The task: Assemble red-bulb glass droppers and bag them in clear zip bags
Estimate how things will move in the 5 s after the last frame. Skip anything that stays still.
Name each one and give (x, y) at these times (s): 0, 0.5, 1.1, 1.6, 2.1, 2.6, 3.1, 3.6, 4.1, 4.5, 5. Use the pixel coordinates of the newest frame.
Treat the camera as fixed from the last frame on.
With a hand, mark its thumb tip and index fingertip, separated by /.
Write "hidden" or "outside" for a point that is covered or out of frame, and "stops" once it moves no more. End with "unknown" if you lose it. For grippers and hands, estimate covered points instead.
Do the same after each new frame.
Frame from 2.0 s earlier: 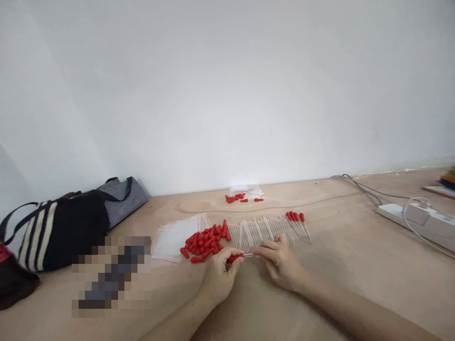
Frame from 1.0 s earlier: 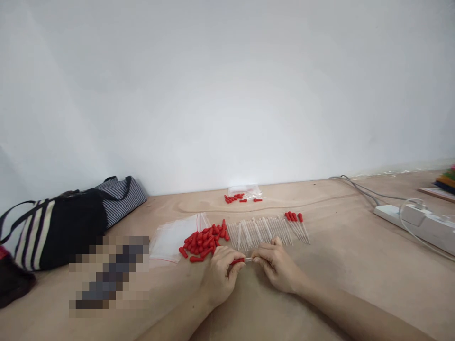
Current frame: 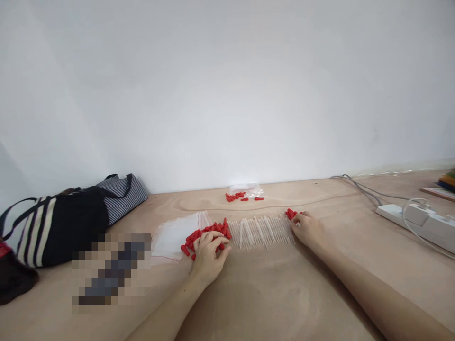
red rubber bulb: hidden hidden hidden (241, 249) (238, 248) (238, 253) (241, 256) (243, 259) (243, 259) (254, 226) (284, 215)
clear glass dropper tube: hidden hidden (291, 215) (265, 233) (252, 248) (252, 252) (253, 256) (253, 258) (253, 257) (268, 230) hidden
left hand: (227, 248)/(230, 245) (226, 244)/(225, 240) (225, 225)/(222, 230) (239, 252)/(240, 250) (239, 251)/(244, 251) (242, 252)/(243, 255) (244, 257)/(246, 262) (246, 258)/(247, 264) (246, 258)/(246, 263) (237, 254)/(234, 231) (230, 249)/(225, 241)
right hand: (293, 222)/(293, 224) (293, 226)/(296, 230) (292, 220)/(292, 224) (273, 237)/(265, 235) (262, 252)/(250, 248) (259, 255)/(249, 257) (260, 255)/(255, 262) (259, 256)/(256, 265) (258, 256)/(256, 267) (273, 234)/(266, 236) (293, 224)/(288, 225)

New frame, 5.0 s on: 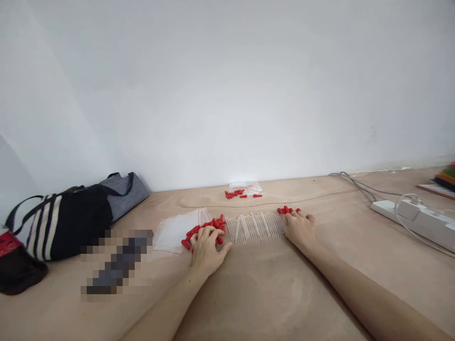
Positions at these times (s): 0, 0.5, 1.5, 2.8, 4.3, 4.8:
red rubber bulb: hidden hidden (239, 253) (237, 251) (281, 211) (279, 212)
clear glass dropper tube: hidden hidden (258, 240) (251, 250) (288, 222) (288, 223)
left hand: (228, 243)/(224, 236) (225, 228)/(222, 230) (243, 253)/(246, 256) (241, 253)/(243, 255) (224, 240)/(225, 238) (223, 242)/(218, 239)
right hand: (289, 220)/(285, 221) (287, 218)/(286, 223) (265, 243)/(258, 243) (259, 251)/(251, 256) (288, 220)/(284, 223) (281, 220)/(285, 226)

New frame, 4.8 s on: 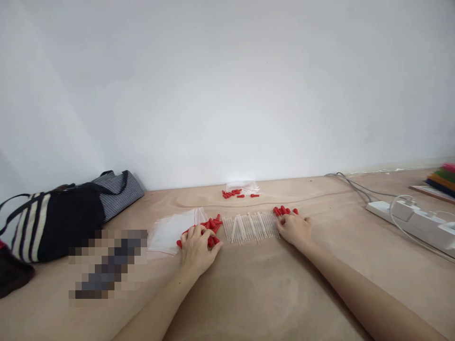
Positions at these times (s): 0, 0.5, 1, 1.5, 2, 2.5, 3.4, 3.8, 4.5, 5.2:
red rubber bulb: hidden hidden (240, 265) (232, 249) (231, 249) (234, 252) (252, 219) (277, 212) (275, 213) (273, 214)
clear glass dropper tube: hidden hidden (259, 233) (248, 246) (246, 248) (247, 250) (266, 225) (283, 220) hidden hidden
left hand: (219, 242)/(215, 240) (217, 235)/(216, 239) (239, 270)/(245, 263) (238, 251)/(239, 251) (237, 250)/(238, 252) (239, 252)/(241, 255) (230, 245)/(231, 231) (210, 251)/(212, 246) (205, 250)/(202, 249) (242, 254)/(242, 252)
right hand: (278, 220)/(282, 226) (279, 221)/(282, 227) (267, 236)/(261, 238) (256, 248)/(247, 249) (253, 252)/(245, 253) (256, 250)/(248, 254) (268, 230)/(261, 228) (282, 219)/(280, 222) (279, 223)/(281, 228) (275, 218)/(275, 222)

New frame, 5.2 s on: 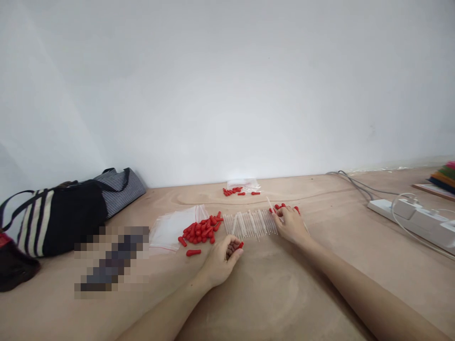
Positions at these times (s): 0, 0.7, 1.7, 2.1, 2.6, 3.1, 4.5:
red rubber bulb: (238, 245) (232, 240) (236, 251) (236, 254) (235, 252) (240, 236) (272, 210)
clear glass dropper tube: (272, 208) (249, 240) (249, 249) (250, 252) (249, 250) (255, 240) hidden
left hand: (242, 251)/(242, 249) (237, 244)/(238, 243) (240, 252)/(242, 256) (243, 255)/(244, 260) (242, 253)/(241, 258) (240, 250)/(238, 234) (194, 258)/(199, 252)
right hand: (275, 215)/(276, 220) (262, 244)/(250, 244) (259, 247)/(257, 253) (258, 250)/(257, 259) (255, 252)/(255, 257) (261, 241)/(260, 247) (275, 221)/(279, 225)

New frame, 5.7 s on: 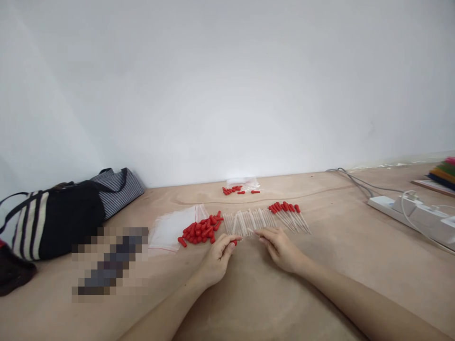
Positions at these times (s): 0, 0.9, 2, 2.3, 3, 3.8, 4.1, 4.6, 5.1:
red rubber bulb: (233, 242) (235, 242) (235, 251) (235, 246) (237, 244) (273, 209) stops
clear glass dropper tube: (255, 233) (249, 244) (249, 249) (248, 245) (251, 243) hidden hidden hidden hidden
left hand: (235, 245)/(242, 240) (241, 247)/(238, 241) (242, 253)/(244, 251) (243, 251)/(243, 243) (239, 248)/(239, 247) (228, 244)/(229, 238) (214, 236)/(210, 234) (209, 232)/(206, 231) (204, 234)/(205, 234)
right hand: (263, 240)/(253, 236) (256, 248)/(252, 252) (255, 247)/(250, 253) (254, 244)/(248, 249) (256, 246)/(249, 250) (285, 211)/(285, 214) (273, 218)/(277, 224) (275, 217)/(277, 227) (277, 218)/(272, 214)

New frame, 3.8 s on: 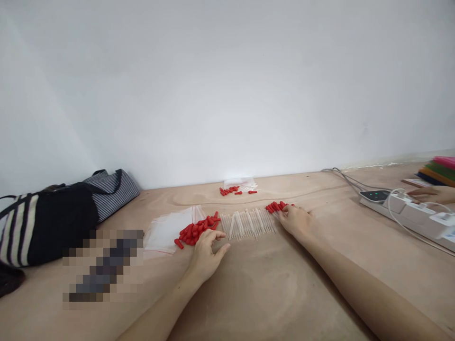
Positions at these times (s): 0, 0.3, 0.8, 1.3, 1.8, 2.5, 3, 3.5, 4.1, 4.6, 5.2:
red rubber bulb: hidden hidden hidden hidden (226, 239) (228, 243) (231, 249) (233, 251) (233, 251) (273, 208) hidden
clear glass dropper tube: hidden hidden hidden (271, 212) (257, 229) (243, 242) (244, 247) (245, 249) (246, 250) (281, 215) hidden
left hand: (226, 245)/(226, 239) (211, 238)/(208, 235) (206, 233)/(203, 233) (202, 236)/(202, 235) (225, 241)/(226, 239) (232, 245)/(235, 245) (236, 249)/(238, 252) (239, 251)/(240, 255) (240, 253)/(240, 253) (215, 240)/(212, 234) (220, 237)/(223, 239)
right hand: (282, 211)/(282, 214) (270, 218)/(274, 224) (272, 218)/(274, 227) (274, 218)/(269, 214) (261, 233)/(260, 236) (249, 246)/(242, 247) (251, 246)/(248, 252) (250, 247)/(250, 257) (249, 251)/(250, 262) (279, 214)/(279, 217) (270, 217)/(273, 220)

